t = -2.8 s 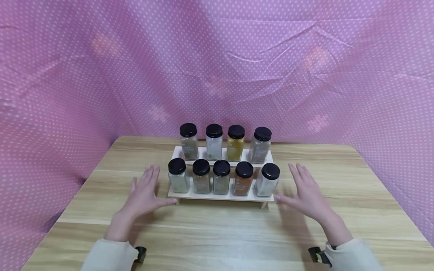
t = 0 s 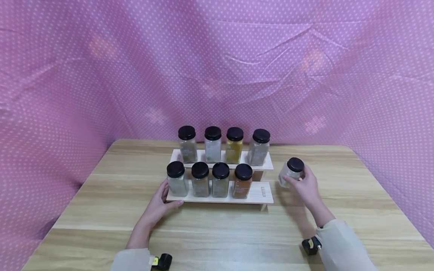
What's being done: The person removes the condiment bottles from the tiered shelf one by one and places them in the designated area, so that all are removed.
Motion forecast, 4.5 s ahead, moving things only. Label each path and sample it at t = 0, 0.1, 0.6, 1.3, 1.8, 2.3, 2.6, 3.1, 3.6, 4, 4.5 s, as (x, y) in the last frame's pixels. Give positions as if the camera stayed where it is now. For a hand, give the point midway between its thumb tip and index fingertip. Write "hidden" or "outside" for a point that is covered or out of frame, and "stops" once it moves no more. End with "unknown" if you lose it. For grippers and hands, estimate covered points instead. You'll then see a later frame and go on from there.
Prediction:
small white spice jar with black lid: (291, 172) (289, 171) (285, 166) stops
right hand: (286, 169) (284, 167) (279, 164) (277, 162) (281, 160) (290, 165) (292, 169) (280, 178) (254, 182) (239, 182) (236, 180)

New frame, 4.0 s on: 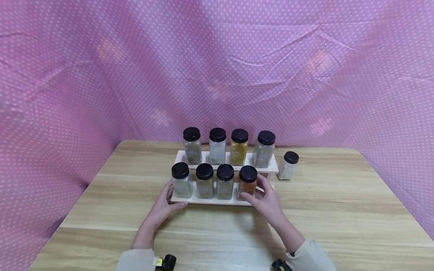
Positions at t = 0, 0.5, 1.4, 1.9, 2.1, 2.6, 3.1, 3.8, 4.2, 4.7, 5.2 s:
red spice jar with black lid: (247, 183) (247, 183) (256, 187) (278, 189) (286, 192) (301, 191) (309, 185) (315, 174) (315, 171) stops
right hand: (244, 184) (241, 181) (248, 188) (270, 189) (278, 191) (293, 190) (304, 184) (307, 173) (308, 169) stops

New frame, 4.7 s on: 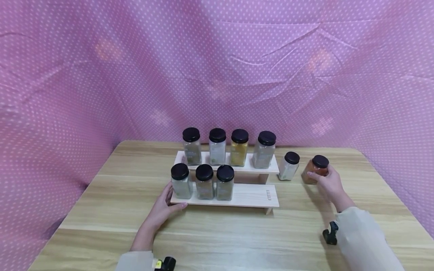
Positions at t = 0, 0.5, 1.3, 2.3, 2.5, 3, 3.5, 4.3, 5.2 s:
right hand: (308, 170) (308, 169) (320, 172) (312, 187) (300, 188) (267, 192) (240, 189) (221, 184) (218, 183)

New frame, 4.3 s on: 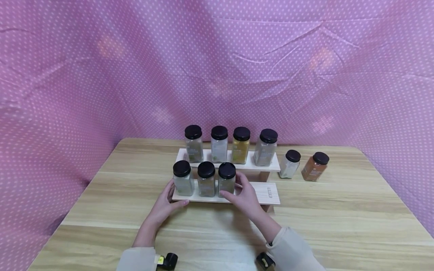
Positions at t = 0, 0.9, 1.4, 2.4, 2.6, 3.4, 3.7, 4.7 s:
gray-green spice jar with black lid: (227, 180) (227, 180) (229, 182) (257, 191) (267, 193) (303, 195) (315, 194) (341, 184)
right hand: (223, 182) (220, 181) (223, 182) (249, 192) (260, 194) (296, 195) (309, 194) (333, 184)

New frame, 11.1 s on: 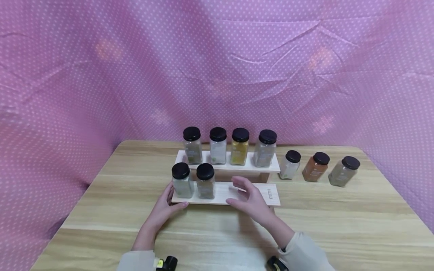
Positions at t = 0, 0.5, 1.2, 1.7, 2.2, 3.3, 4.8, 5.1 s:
brown spice jar with black lid: (205, 181) (205, 181) (206, 181) (206, 181) (205, 181) (227, 187) (299, 185) (302, 184)
right hand: (227, 189) (213, 184) (203, 182) (201, 182) (200, 181) (222, 188) (294, 186) (297, 184)

